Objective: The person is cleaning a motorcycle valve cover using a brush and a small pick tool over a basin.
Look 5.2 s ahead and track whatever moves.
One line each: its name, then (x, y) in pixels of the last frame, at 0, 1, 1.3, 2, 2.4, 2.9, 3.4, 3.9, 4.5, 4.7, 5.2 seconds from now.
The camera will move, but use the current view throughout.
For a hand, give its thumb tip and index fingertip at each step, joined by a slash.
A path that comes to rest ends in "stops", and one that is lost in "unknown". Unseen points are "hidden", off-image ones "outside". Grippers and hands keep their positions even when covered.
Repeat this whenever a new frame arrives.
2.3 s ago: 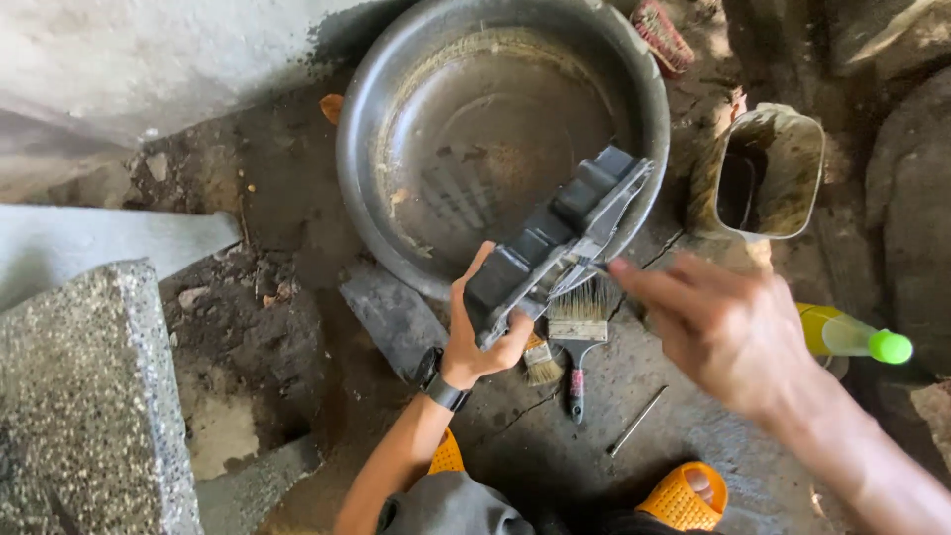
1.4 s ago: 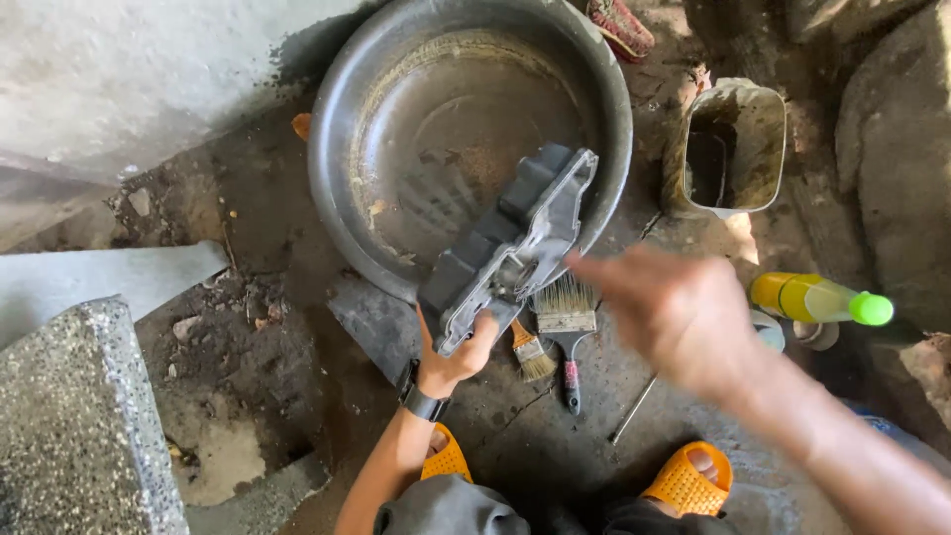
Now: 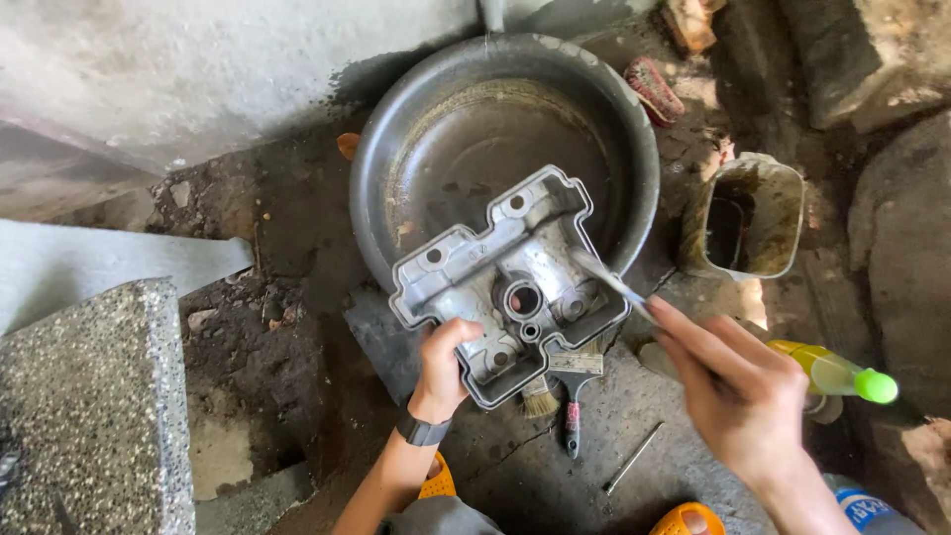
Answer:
metal motorcycle valve cover: (510, 282) (525, 301) (526, 295) (528, 296) (509, 280) (507, 267) (503, 240) (511, 236) (508, 233) (509, 231) (498, 234)
white and blue toothbrush: (630, 296) (605, 221) (672, 267) (669, 324) (674, 337) (672, 335) (522, 332) (541, 334) (547, 328) (562, 301) (544, 331)
left hand: (468, 325)/(475, 322) (483, 336)/(482, 339) (482, 337)/(490, 329) (479, 348)/(490, 342) (463, 342)/(473, 317) (471, 347)/(477, 334) (493, 306)/(494, 271) (502, 307)/(501, 277) (500, 307)/(501, 289) (501, 306)/(502, 279) (488, 314)/(493, 284)
right hand: (669, 339)/(667, 301) (632, 266)/(616, 247) (690, 305)/(696, 269) (681, 356)/(685, 326) (684, 367)/(687, 337) (682, 366)/(685, 338) (594, 365)/(550, 322) (600, 381)/(559, 323) (614, 372)/(573, 318) (623, 363)/(580, 313) (617, 368)/(577, 312)

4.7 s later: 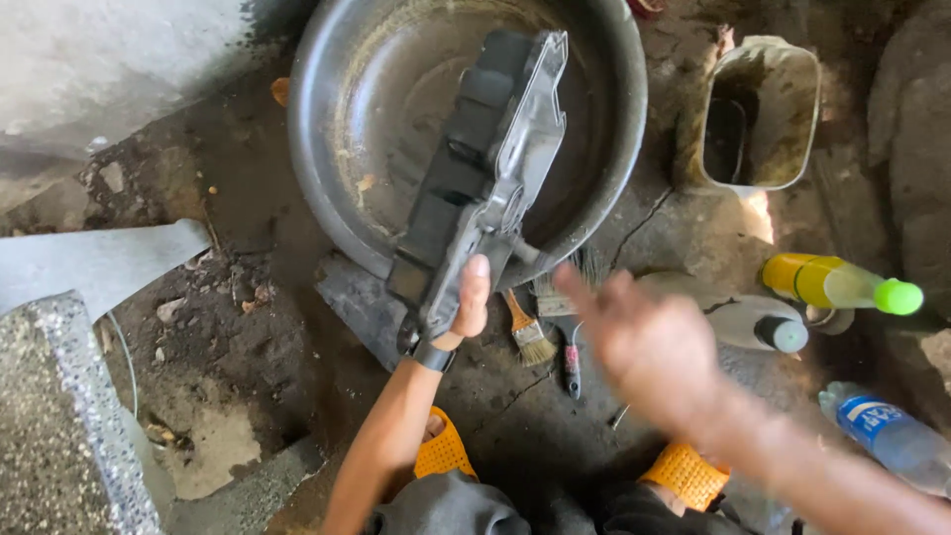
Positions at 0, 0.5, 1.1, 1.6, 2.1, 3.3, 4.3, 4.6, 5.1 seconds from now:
metal motorcycle valve cover: (478, 183) (471, 185) (477, 187) (473, 176) (477, 187) (529, 147) (494, 148) (509, 142) (522, 155)
white and blue toothbrush: (541, 262) (522, 297) (554, 253) (544, 267) (520, 303) (572, 238) (576, 252) (555, 244) (559, 233)
left hand: (478, 269)/(478, 238) (470, 274)/(471, 242) (478, 286)/(483, 278) (471, 281)/(474, 264) (476, 277)/(475, 253) (539, 177)/(520, 196) (463, 170)/(474, 202) (515, 182)/(500, 191) (540, 180)/(507, 195)
right hand: (613, 323)/(561, 273) (606, 330)/(558, 273) (614, 343)/(555, 277) (607, 331)/(560, 267) (608, 341)/(554, 279) (645, 298)/(582, 239) (662, 283)/(602, 246) (630, 289)/(572, 245) (612, 279)/(576, 242)

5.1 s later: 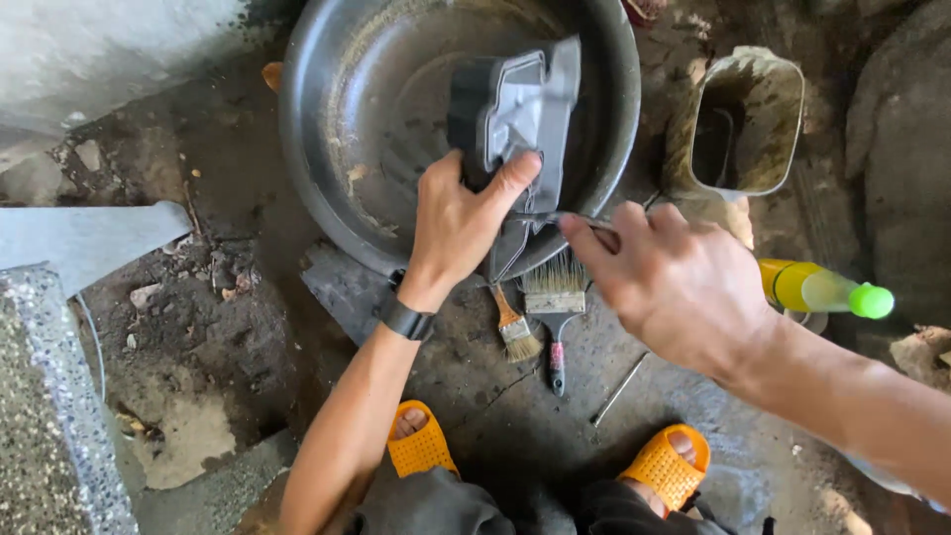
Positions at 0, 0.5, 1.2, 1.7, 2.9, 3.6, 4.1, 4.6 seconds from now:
metal motorcycle valve cover: (517, 137) (494, 125) (488, 135) (510, 157) (518, 154) (516, 157) (516, 158) (517, 166)
white and blue toothbrush: (553, 218) (545, 257) (557, 248) (590, 238) (588, 229) (583, 227) (641, 227) (595, 270)
left hand: (536, 161)/(500, 179) (489, 203)/(427, 165) (473, 172)/(456, 160) (496, 160)/(501, 177) (516, 183)/(513, 203) (523, 173)/(505, 204) (519, 186)/(504, 214) (515, 185)/(505, 210)
right hand: (605, 266)/(570, 228) (585, 289)/(558, 263) (611, 292)/(575, 246) (652, 291)/(592, 242) (668, 270)/(608, 239) (657, 278)/(599, 233) (700, 281)/(668, 239) (663, 308)/(610, 266)

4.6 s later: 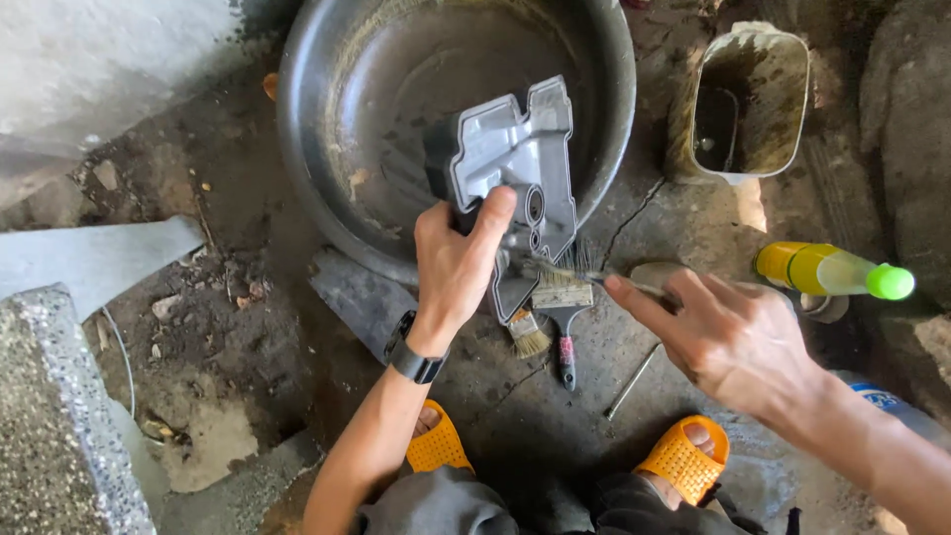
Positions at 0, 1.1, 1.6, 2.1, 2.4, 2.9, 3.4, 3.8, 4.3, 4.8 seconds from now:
metal motorcycle valve cover: (510, 175) (489, 193) (479, 193) (480, 192) (485, 192) (471, 194) (453, 204) (424, 220) (444, 212) (505, 175)
white and blue toothbrush: (593, 276) (566, 294) (551, 278) (554, 276) (552, 271) (554, 282) (611, 240) (614, 294) (621, 229) (652, 62)
left hand: (505, 196)/(500, 218) (427, 233)/(454, 223) (426, 236)/(444, 229) (430, 233)/(440, 223) (432, 234)/(448, 224) (422, 240)/(439, 233) (416, 275)/(424, 271) (372, 286)/(385, 268) (396, 280)/(409, 262) (357, 287)/(418, 205)
right hand: (662, 314)/(606, 273) (614, 329)/(593, 304) (588, 319)/(568, 292) (586, 317)/(566, 285) (589, 312)/(569, 286) (587, 315)/(569, 281) (624, 293)/(621, 258) (639, 336)/(641, 299) (607, 276)/(621, 237) (619, 131)/(607, 138)

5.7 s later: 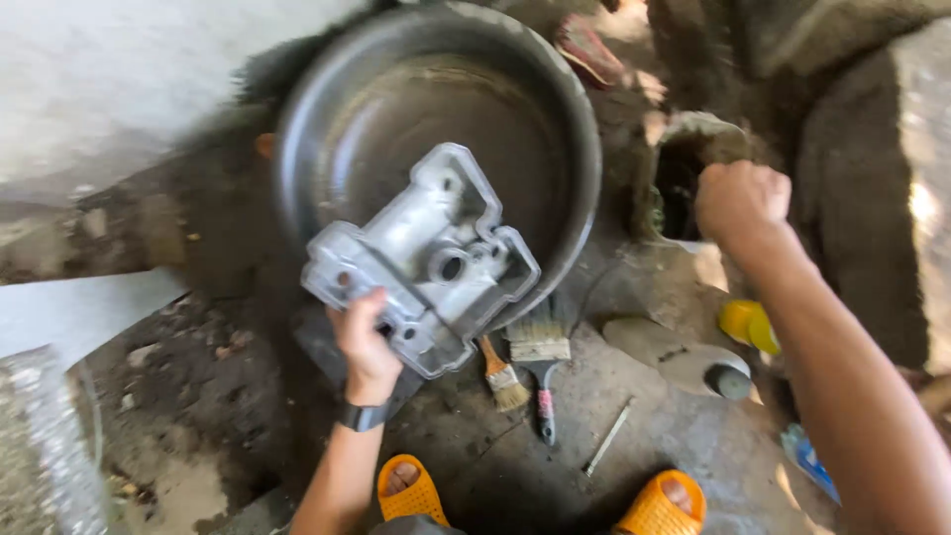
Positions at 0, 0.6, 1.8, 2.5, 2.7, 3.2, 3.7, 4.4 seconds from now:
metal motorcycle valve cover: (422, 265) (437, 276) (438, 277) (431, 292) (435, 293) (444, 281) (450, 271) (446, 271)
white and blue toothbrush: (558, 217) (535, 269) (505, 302) (547, 278) (522, 289) (565, 273) (517, 287) (519, 282)
left hand: (363, 295)/(357, 279) (408, 321)/(396, 299) (423, 335)/(399, 292) (394, 338)/(385, 332) (399, 338)/(378, 318) (425, 339)/(415, 304) (435, 333)/(412, 287) (429, 328)/(408, 286)
right hand: (720, 199)/(723, 197) (590, 304)/(557, 281) (541, 347)/(520, 311) (613, 300)/(555, 287) (599, 313)/(541, 290) (605, 322)/(580, 287) (567, 339)/(531, 298) (556, 323)/(532, 291)

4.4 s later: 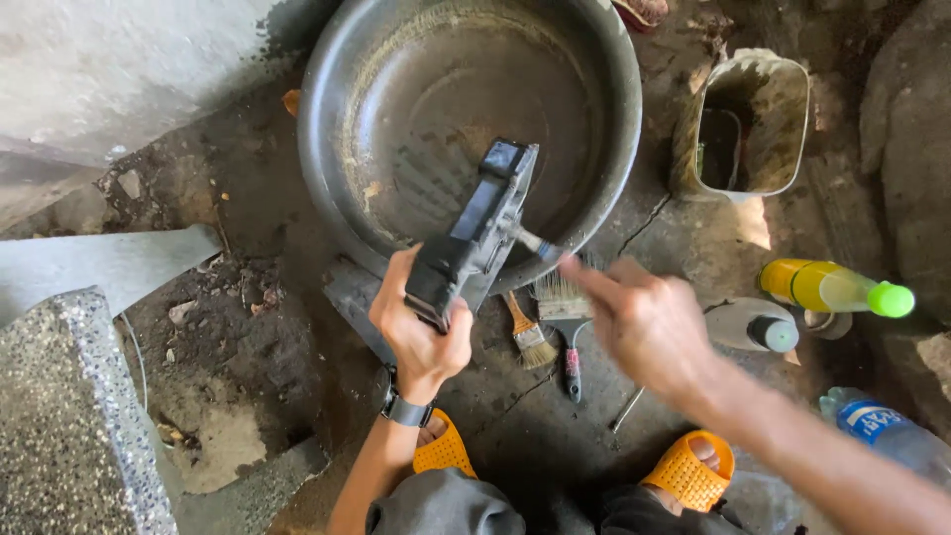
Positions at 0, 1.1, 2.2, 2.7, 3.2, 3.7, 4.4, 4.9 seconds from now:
metal motorcycle valve cover: (473, 236) (467, 243) (485, 250) (464, 263) (475, 249) (477, 244) (482, 253) (463, 268)
white and blue toothbrush: (548, 251) (564, 252) (580, 226) (551, 259) (527, 269) (532, 263) (557, 257) (673, 282)
left hand: (454, 296)/(433, 251) (448, 308)/(437, 267) (455, 309)/(447, 266) (427, 317)/(401, 283) (458, 312)/(445, 265) (463, 310)/(450, 268) (459, 310)/(442, 268) (419, 311)/(419, 309)
right hand: (586, 295)/(562, 261) (605, 296)/(583, 260) (642, 275)/(594, 237) (593, 311)/(569, 271) (553, 316)/(543, 278) (562, 304)/(548, 267) (590, 303)/(566, 270) (718, 353)/(710, 299)

